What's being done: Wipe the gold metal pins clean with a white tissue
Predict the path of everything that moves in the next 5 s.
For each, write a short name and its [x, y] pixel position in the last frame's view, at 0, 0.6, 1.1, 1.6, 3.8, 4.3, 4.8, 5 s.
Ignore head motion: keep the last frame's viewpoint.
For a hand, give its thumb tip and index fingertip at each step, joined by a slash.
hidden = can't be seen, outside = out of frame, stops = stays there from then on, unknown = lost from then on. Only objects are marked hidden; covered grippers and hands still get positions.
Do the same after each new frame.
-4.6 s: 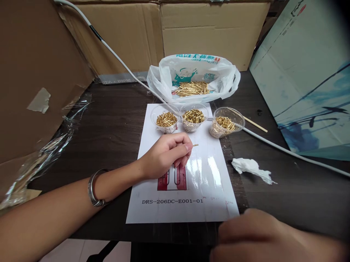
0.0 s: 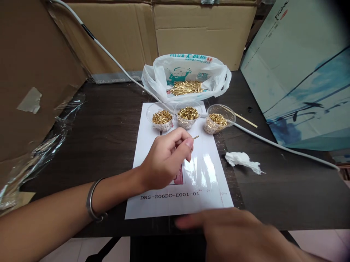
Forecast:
long thin gold pin: [195, 138] [204, 138] [192, 137] [190, 138] stops
short gold pin piece: hidden hidden [204, 169] [195, 143] [191, 144] [189, 157] [186, 173] [192, 139]
left hand: [192, 142]/[190, 155] [203, 139]/[199, 149] [191, 140]/[188, 149] [189, 140]/[185, 149] [186, 139]/[182, 149] stops

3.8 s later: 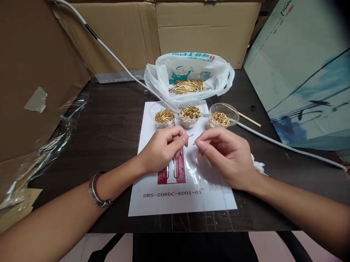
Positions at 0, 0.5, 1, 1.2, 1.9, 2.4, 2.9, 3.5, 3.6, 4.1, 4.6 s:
short gold pin piece: [194, 143] [192, 156] [190, 171] [195, 138] [196, 137] [198, 134] [197, 135] stops
left hand: [189, 138]/[185, 148] [189, 139]/[183, 149] [189, 138]/[185, 149] [187, 138]/[185, 149] [188, 140]/[186, 149] [191, 137]/[192, 145] [191, 138]/[190, 146] [189, 140]/[188, 150] [189, 140]/[188, 150] [189, 138]/[188, 147] [192, 138]/[191, 144]

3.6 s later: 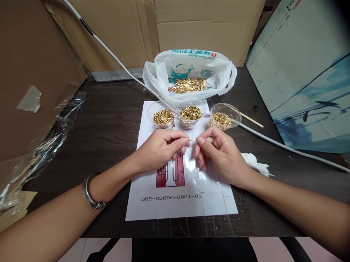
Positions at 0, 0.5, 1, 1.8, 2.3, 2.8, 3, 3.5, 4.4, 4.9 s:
right hand: [199, 137]/[202, 144] [198, 138]/[198, 145] [198, 138]/[198, 150] [193, 143]/[196, 147] [193, 143]/[195, 148] [200, 139]/[201, 143] [200, 141]/[202, 144] [196, 145]/[200, 148] stops

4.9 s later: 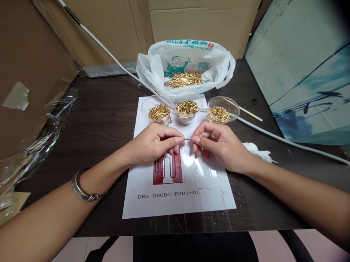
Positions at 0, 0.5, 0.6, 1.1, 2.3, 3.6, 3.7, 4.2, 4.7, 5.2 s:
long thin gold pin: [186, 139] [186, 137] [186, 137] [187, 136] [186, 139] [189, 135] [189, 134] [186, 131] [186, 133] [187, 135]
crumpled white tissue: [256, 151] [256, 151] [256, 151] [256, 151] [256, 151] [227, 150] [225, 149] [194, 137] [196, 138] [198, 136]
left hand: [183, 140]/[183, 150] [184, 139]/[184, 149] [184, 139]/[184, 149] [184, 139]/[185, 146] [183, 141]/[184, 148] [190, 139]/[188, 142] [190, 139]/[187, 141] [188, 134]/[187, 138] stops

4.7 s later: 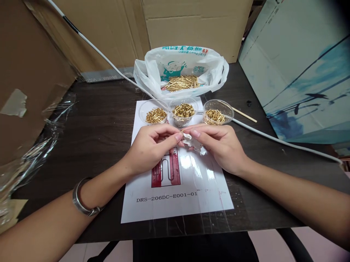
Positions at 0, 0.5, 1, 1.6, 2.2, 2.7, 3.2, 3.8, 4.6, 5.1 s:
long thin gold pin: [183, 136] [183, 138] [183, 140] [184, 146] stops
short gold pin piece: hidden hidden [190, 138] [188, 145] [188, 147] [188, 141] [187, 142] [191, 139] [190, 144] hidden
crumpled white tissue: [191, 141] [193, 139] [200, 143] [200, 148] [199, 150] [199, 145] [199, 146] [202, 144] [201, 147] [200, 148]
left hand: [184, 137]/[185, 142] [184, 138]/[185, 142] [182, 142]/[180, 154] [183, 146]/[168, 162] [183, 147]/[167, 161] [185, 145]/[171, 162] [186, 148]/[181, 161] [182, 149]/[179, 165] [182, 146]/[177, 162] [183, 148]/[176, 166]
right hand: [191, 136]/[184, 134] [187, 142]/[184, 137] [193, 142]/[193, 142] [193, 149]/[194, 146] [191, 152]/[193, 149] [191, 147]/[193, 141] [188, 152]/[192, 143] [194, 146]/[196, 141] [193, 148]/[195, 146] [192, 150]/[193, 149]

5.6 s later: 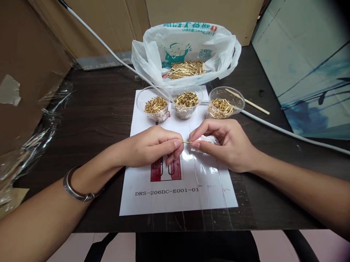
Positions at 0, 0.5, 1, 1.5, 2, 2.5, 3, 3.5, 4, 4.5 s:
crumpled white tissue: [203, 143] [202, 142] [202, 142] [202, 145] [201, 143] [202, 141] [206, 145] [206, 142] [204, 135] [210, 137]
left hand: [184, 144]/[174, 162] [183, 144]/[179, 161] [183, 143]/[181, 159] [183, 146]/[180, 163] [185, 141]/[180, 162] [184, 140]/[179, 159] [184, 144]/[179, 165] [184, 140]/[178, 167] [183, 138]/[180, 160] [184, 138]/[178, 161]
right hand: [193, 145]/[194, 145] [192, 143]/[192, 143] [192, 142]/[192, 142] [192, 146]/[193, 145] [191, 145]/[195, 142] [193, 142]/[193, 142] [197, 148]/[192, 150] [195, 147]/[194, 143] [197, 139]/[194, 133] [198, 139]/[201, 133]

